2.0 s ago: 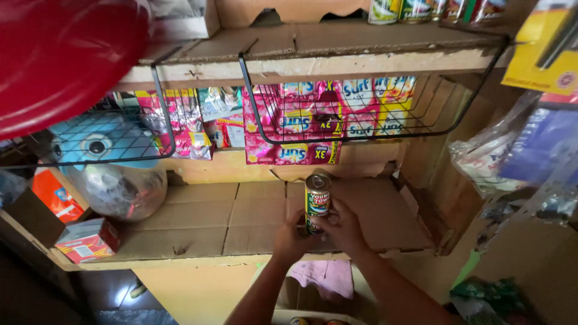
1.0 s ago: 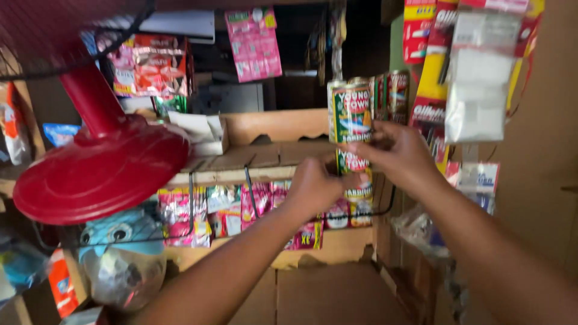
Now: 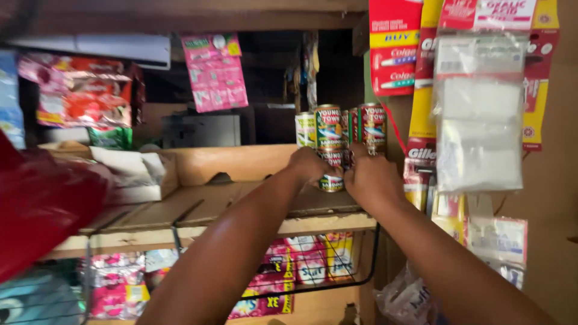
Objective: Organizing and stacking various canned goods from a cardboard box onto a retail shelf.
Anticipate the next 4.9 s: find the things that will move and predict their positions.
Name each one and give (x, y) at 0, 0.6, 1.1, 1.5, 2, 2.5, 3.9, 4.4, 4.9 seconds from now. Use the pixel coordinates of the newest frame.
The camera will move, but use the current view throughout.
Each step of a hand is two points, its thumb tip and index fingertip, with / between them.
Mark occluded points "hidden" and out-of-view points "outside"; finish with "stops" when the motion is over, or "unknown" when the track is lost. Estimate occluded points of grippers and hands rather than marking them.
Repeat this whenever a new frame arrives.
green Young's Town sardine can: (329, 127) (334, 131) (339, 133) (309, 169) stops
green Young's Town sardine can: (331, 171) (337, 166) (343, 164) (349, 166) stops
left hand: (340, 176)/(321, 174) (343, 173)/(327, 166) (347, 170)/(330, 165) (327, 185)/(314, 176) outside outside outside outside outside
right hand: (354, 171)/(363, 141) (340, 195)/(345, 185) (341, 194)/(340, 185) (348, 183)/(344, 178) outside outside outside outside outside

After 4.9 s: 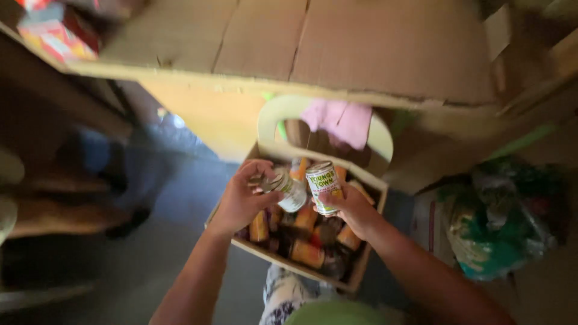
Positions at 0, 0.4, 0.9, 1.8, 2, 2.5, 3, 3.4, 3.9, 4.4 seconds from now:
white Young's Town can: (323, 188) (361, 87) (365, 77) (363, 77) (373, 76) (331, 32) (333, 34) (338, 50) hidden hidden
white Young's Town can: (287, 190) (304, 95) (312, 66) (318, 70) (326, 74) (320, 79) (317, 77) (319, 103) (442, 25) hidden
left hand: (280, 195)/(271, 179) (310, 100)/(313, 78) (324, 81)/(304, 17) (319, 88)/(299, 33) (317, 88)/(324, 66) (318, 95)/(321, 62) (322, 95)/(318, 63) (318, 118)/(322, 87) (422, 70)/outside unknown
right hand: (324, 195)/(318, 188) (344, 107)/(354, 90) (346, 96)/(371, 69) (352, 99)/(372, 74) (365, 95)/(379, 74) (322, 61)/(341, 35) (318, 64)/(340, 30) (324, 96)/(346, 53) outside unknown

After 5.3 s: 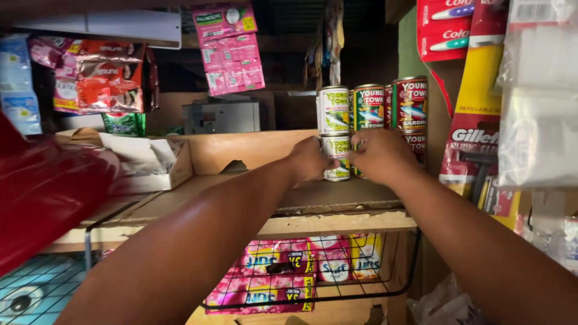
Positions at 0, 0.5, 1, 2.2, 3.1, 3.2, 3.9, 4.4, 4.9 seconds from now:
white Young's Town can: (333, 110) (339, 111) (334, 130) hidden hidden hidden hidden hidden hidden
left hand: (340, 164)/(328, 155) (344, 165)/(331, 141) (325, 178)/(328, 170) outside outside outside outside outside outside
right hand: (348, 157)/(354, 143) (350, 180)/(350, 172) (352, 187)/(347, 173) outside outside outside outside outside outside

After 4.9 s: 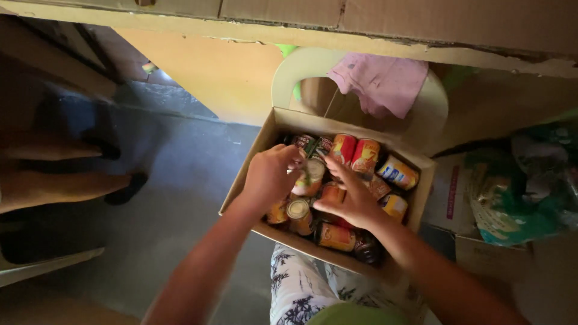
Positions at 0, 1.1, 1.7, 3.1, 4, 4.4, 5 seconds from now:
red Young's Town sardine can: (307, 176) (380, 186) (410, 54) outside outside hidden hidden
red Young's Town sardine can: hidden (294, 147) (333, 45) (378, 1) outside outside outside
left hand: (298, 168)/(296, 159) (300, 158)/(282, 138) (336, 66)/(316, 13) (376, 54)/(357, 5) (475, 9)/outside (305, 146)/(303, 142) (299, 161)/(298, 162)
right hand: (316, 204)/(328, 156) (397, 181)/(371, 178) (381, 83)/(407, 41) outside outside (320, 175)/(319, 162) (314, 209)/(313, 195)

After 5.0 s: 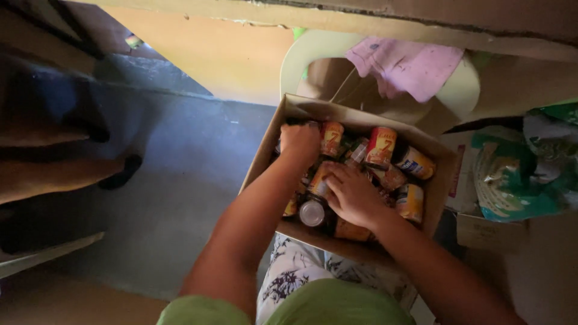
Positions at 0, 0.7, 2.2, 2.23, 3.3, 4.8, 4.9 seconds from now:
green Young's Town sardine can: hidden hidden (371, 191) (371, 192) outside outside outside
left hand: (310, 142)/(308, 142) (318, 146)/(304, 121) (329, 178)/(331, 168) (329, 177)/(330, 167) outside (394, 8)/outside (399, 10)/outside
right hand: (328, 195)/(327, 180) (342, 184)/(339, 173) (378, 187)/(360, 172) (380, 186)/(362, 173) outside outside outside

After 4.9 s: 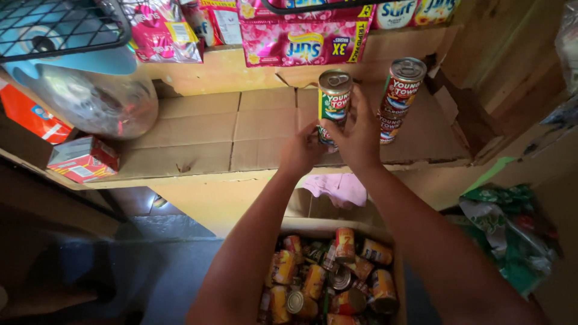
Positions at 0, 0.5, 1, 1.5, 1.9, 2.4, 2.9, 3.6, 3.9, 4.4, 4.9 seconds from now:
green Young's Town sardine can: (334, 97) (363, 92) stops
green Young's Town sardine can: (328, 135) (354, 129) stops
green Young's Town sardine can: hidden hidden hidden hidden hidden (307, 267) (299, 269) (302, 173) (298, 139) (288, 127) (290, 126)
red Young's Town sardine can: hidden hidden hidden hidden hidden hidden hidden (345, 182) (334, 146) (317, 136) (322, 133)
red and orange Lucky 7 can: (344, 244) (344, 244) (344, 244) (344, 244) (344, 244) (342, 226) (345, 223) (333, 246) stops
left hand: (331, 149)/(320, 122) (354, 132)/(340, 105) (315, 258)/(312, 257) (312, 270)/(309, 261) (305, 277)/(307, 268) (311, 266)/(296, 258) (294, 265)/(282, 256) (304, 167)/(293, 144) (307, 131)/(293, 106) (299, 138)/(285, 108) (295, 144)/(287, 117)
right hand: (322, 121)/(350, 84) (360, 161)/(377, 130) (349, 269)/(339, 256) (341, 264)/(334, 245) (355, 259)/(352, 253) (342, 259)/(326, 250) (330, 250)/(325, 240) (363, 190)/(342, 174) (355, 145)/(332, 137) (305, 155)/(314, 129) (314, 154)/(328, 116)

